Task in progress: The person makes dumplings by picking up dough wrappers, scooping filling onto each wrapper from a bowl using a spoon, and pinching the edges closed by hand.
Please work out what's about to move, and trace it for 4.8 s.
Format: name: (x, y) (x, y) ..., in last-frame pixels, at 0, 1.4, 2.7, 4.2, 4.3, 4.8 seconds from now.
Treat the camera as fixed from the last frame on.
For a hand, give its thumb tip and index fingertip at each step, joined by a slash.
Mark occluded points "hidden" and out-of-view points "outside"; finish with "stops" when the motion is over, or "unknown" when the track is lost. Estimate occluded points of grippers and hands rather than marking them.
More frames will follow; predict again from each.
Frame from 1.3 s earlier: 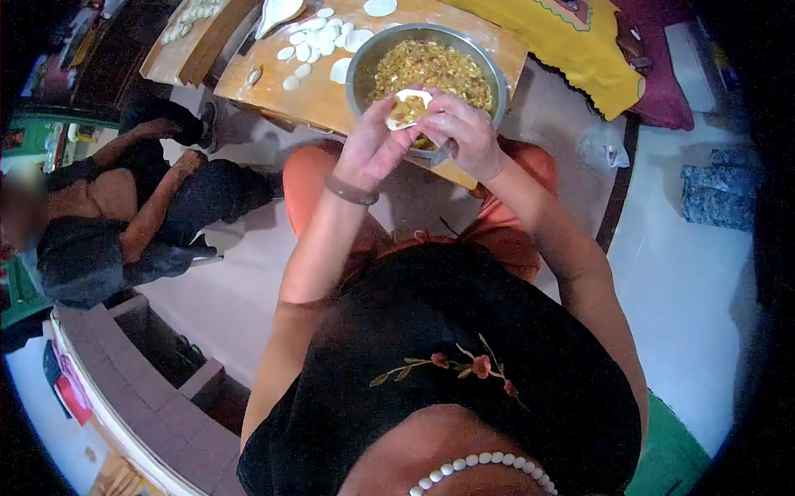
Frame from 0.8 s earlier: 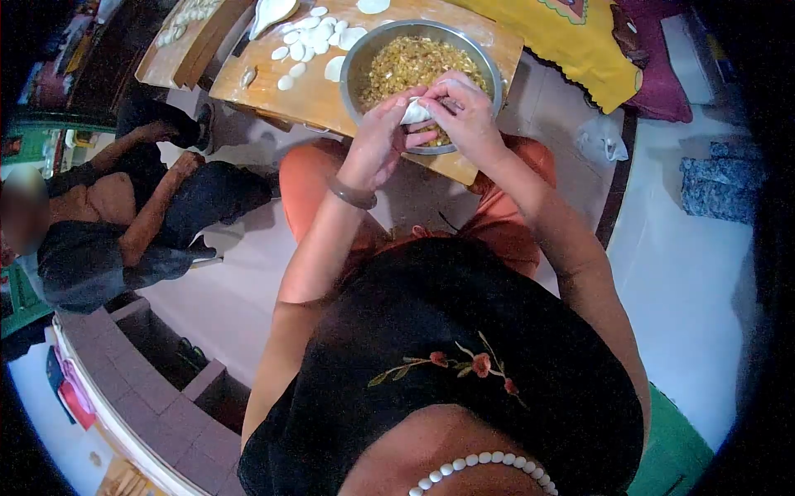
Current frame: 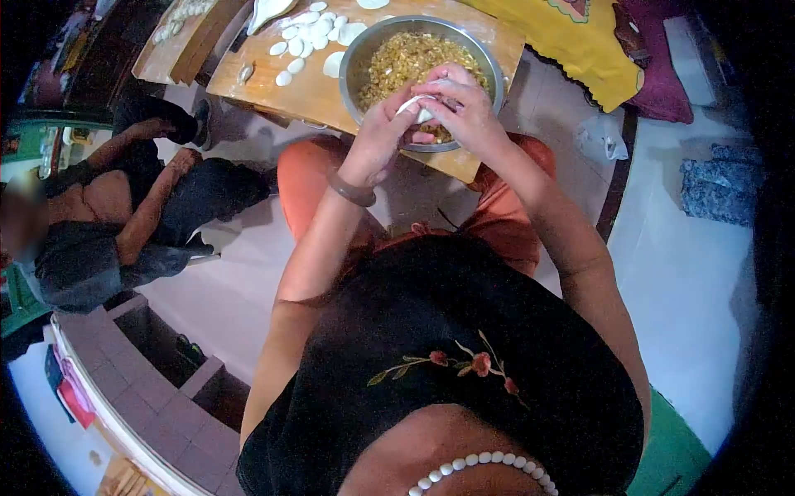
white dumpling: (416, 109) (417, 114) (402, 105) (418, 113) (415, 102) (406, 65)
metal spoon: hidden (444, 110) hidden hidden hidden (428, 46)
left hand: (420, 104)/(421, 86) (401, 103)/(410, 85) (371, 95)/(408, 75) (405, 100)/(420, 76) (395, 86)/(412, 68) (382, 45)/(421, 54)
right hand: (424, 104)/(419, 93) (423, 95)/(413, 87) (424, 101)/(420, 87) (422, 98)/(418, 91) (425, 85)/(414, 70) (415, 46)/(414, 15)

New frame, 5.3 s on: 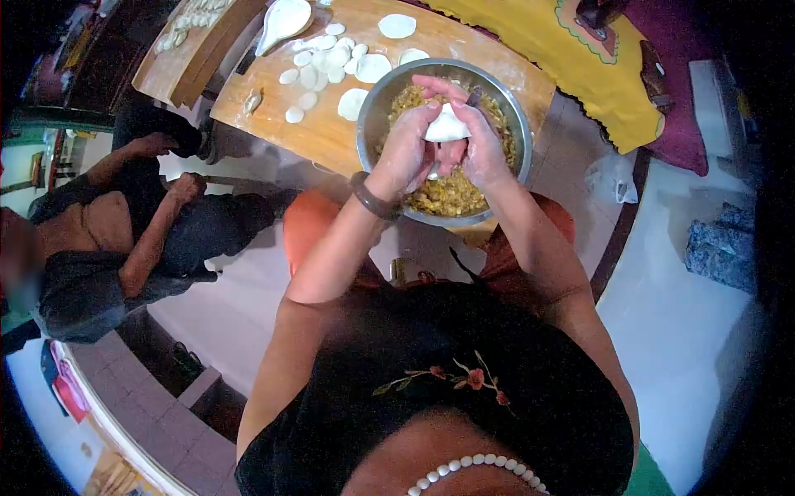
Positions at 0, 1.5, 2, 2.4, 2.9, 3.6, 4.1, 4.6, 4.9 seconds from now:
white dumpling: (446, 124) (431, 119) (428, 125) (439, 120) (405, 108) (260, 102) (278, 103) stops
metal spoon: (462, 114) (479, 123) (469, 123) (476, 122) (474, 128) (471, 128) (471, 128) (476, 133) (480, 135)
round dough wrapper: (353, 104) (353, 104) (353, 104) (353, 104) (353, 104) (353, 104) (353, 104) (353, 99) (336, 81)
left hand: (435, 104)/(461, 124) (397, 81)/(447, 90) (404, 79)/(429, 78) (434, 100)/(448, 95) (419, 115)/(384, 54) (267, 91)/(269, 89) (347, 95)/(348, 78) (358, 104)/(346, 99) (340, 91)/(330, 78)
right hand: (459, 104)/(422, 85) (468, 95)/(460, 70) (433, 114)/(433, 114) (447, 109)/(447, 108) (486, 88)/(471, 69) (477, 90)/(461, 77) (476, 90)/(457, 82) (477, 99)/(461, 90) (478, 104)/(462, 94)

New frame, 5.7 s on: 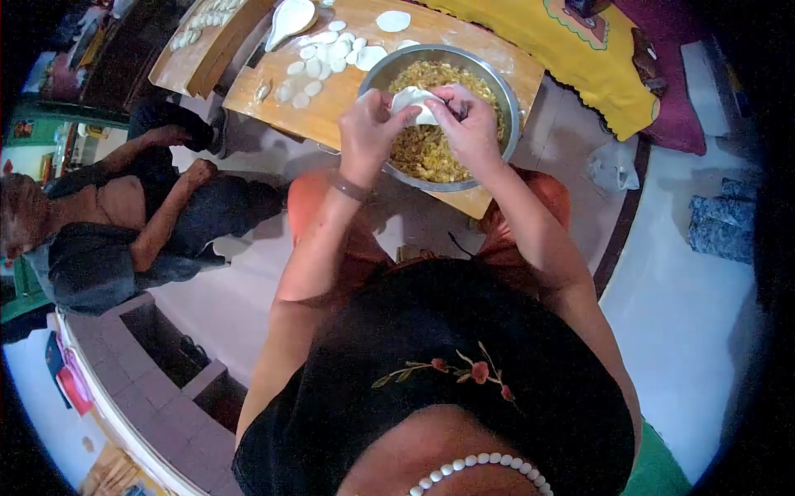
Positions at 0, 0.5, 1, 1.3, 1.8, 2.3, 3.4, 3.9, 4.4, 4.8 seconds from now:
metal spoon: (457, 112) (454, 137) (471, 127) (479, 121) (492, 108) (449, 120) (436, 125) (432, 126) (454, 101) (448, 104)
round dough wrapper: (415, 105) (403, 107) (407, 104) (398, 108) (390, 116) (318, 111) (332, 114) (334, 114) (353, 98) (399, 100)
left hand: (410, 108)/(391, 111) (394, 106)/(381, 94) (401, 102)/(415, 93) (398, 102)/(401, 94) (373, 102)/(396, 101) (320, 103)/(321, 94) (325, 106)/(335, 100) (327, 105)/(337, 99) (338, 90)/(355, 82) (379, 90)/(401, 84)
right hand: (430, 104)/(430, 98) (435, 121)/(419, 111) (422, 124)/(411, 114) (487, 103)/(470, 90) (506, 106)/(491, 103) (453, 124)/(447, 114) (445, 114)/(432, 121) (439, 119)/(424, 123) (472, 93)/(455, 95) (450, 111)/(445, 103)

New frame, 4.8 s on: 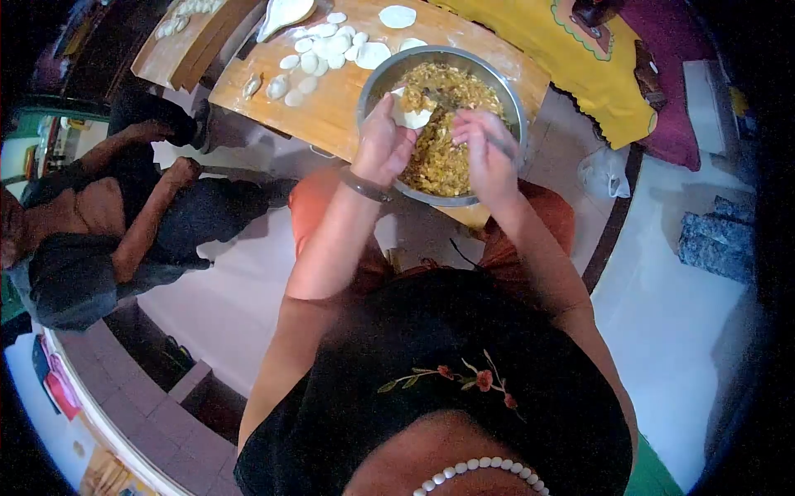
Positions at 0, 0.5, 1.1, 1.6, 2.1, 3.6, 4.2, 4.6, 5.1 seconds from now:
metal spoon: (467, 120) (421, 154) (464, 119) (476, 129) (473, 121) (468, 123) (460, 130) stops
left hand: (387, 95)/(411, 89) (377, 93)/(400, 87) (381, 92)/(401, 84) (385, 95)/(408, 90) (395, 97)/(416, 93) (389, 95)/(414, 89) (373, 86)/(407, 85) stops
right hand: (469, 128)/(464, 118) (429, 177)/(419, 151) (489, 130)/(471, 118) (498, 140)/(483, 135) (491, 127)/(477, 120) (481, 123)/(469, 120) (473, 140)/(463, 132) (469, 147)/(460, 136) (475, 143)/(466, 131)

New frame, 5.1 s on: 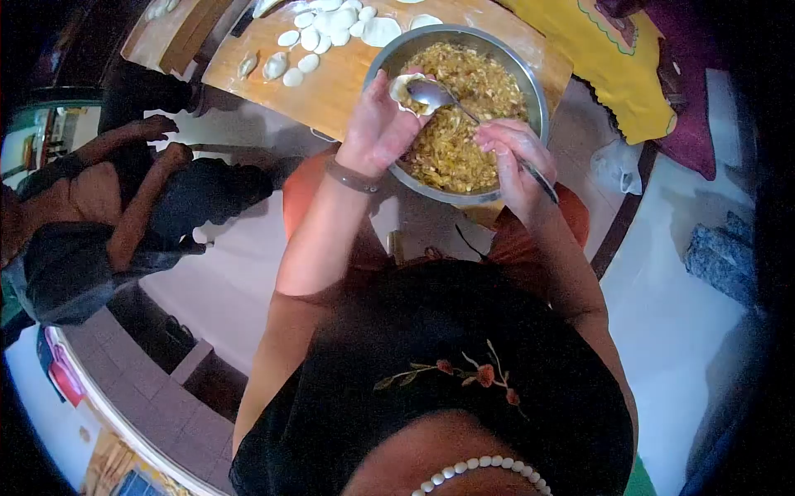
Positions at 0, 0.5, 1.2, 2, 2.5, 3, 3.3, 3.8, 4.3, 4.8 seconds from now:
metal spoon: (481, 125) (484, 117) (511, 106) (490, 114) (480, 120) (468, 127) (514, 134) (504, 95) (496, 91) (545, 107)
round dough wrapper: (412, 93) (419, 97) (416, 91) (415, 92) (419, 94) (418, 93) (409, 89) (434, 58) (432, 68) (421, 74)
left hand: (384, 68)/(423, 68) (396, 73)/(430, 72) (394, 70)/(423, 67) (402, 76)/(425, 68) (401, 80)/(423, 69) (398, 77)/(417, 68) (383, 73)/(406, 63) (403, 37)/(440, 36) (404, 44)/(443, 42) (404, 50)/(434, 50)
right hand: (496, 144)/(487, 130) (504, 120)/(487, 113) (541, 112)/(525, 102) (518, 119)/(502, 111) (503, 123)/(487, 118) (484, 131)/(469, 125) (534, 147)/(522, 137) (493, 83)/(491, 63) (490, 79)/(478, 61) (551, 103)/(542, 101)

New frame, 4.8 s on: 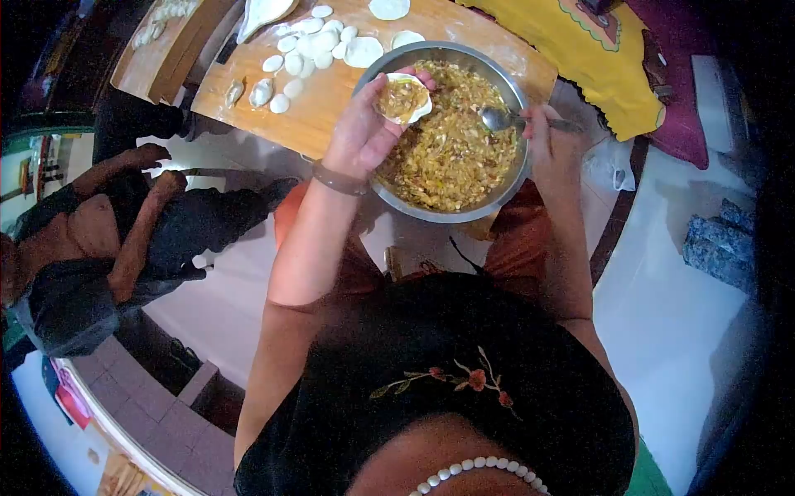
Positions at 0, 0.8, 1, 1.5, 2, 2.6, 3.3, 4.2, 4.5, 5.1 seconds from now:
metal spoon: (528, 120) (496, 139) (494, 142) (509, 167) (501, 138) (495, 142) (499, 139) (486, 133) (482, 135) (488, 133)
round dough wrapper: (402, 98) (417, 104) (414, 103) (410, 99) (412, 99) (421, 109) stops
left hand: (384, 75)/(414, 71) (400, 81)/(430, 79) (397, 80)/(429, 77) (389, 76)/(420, 70) (390, 78)/(426, 76) (401, 85)/(444, 90) stops
right hand: (534, 116)/(526, 114) (495, 157)/(491, 131) (492, 164)/(491, 140) (508, 180)/(502, 168) (509, 148)/(501, 138) (502, 150)/(492, 142) (511, 146)/(498, 141) (503, 136)/(483, 126) (496, 137)/(479, 127) (503, 134)/(484, 128)

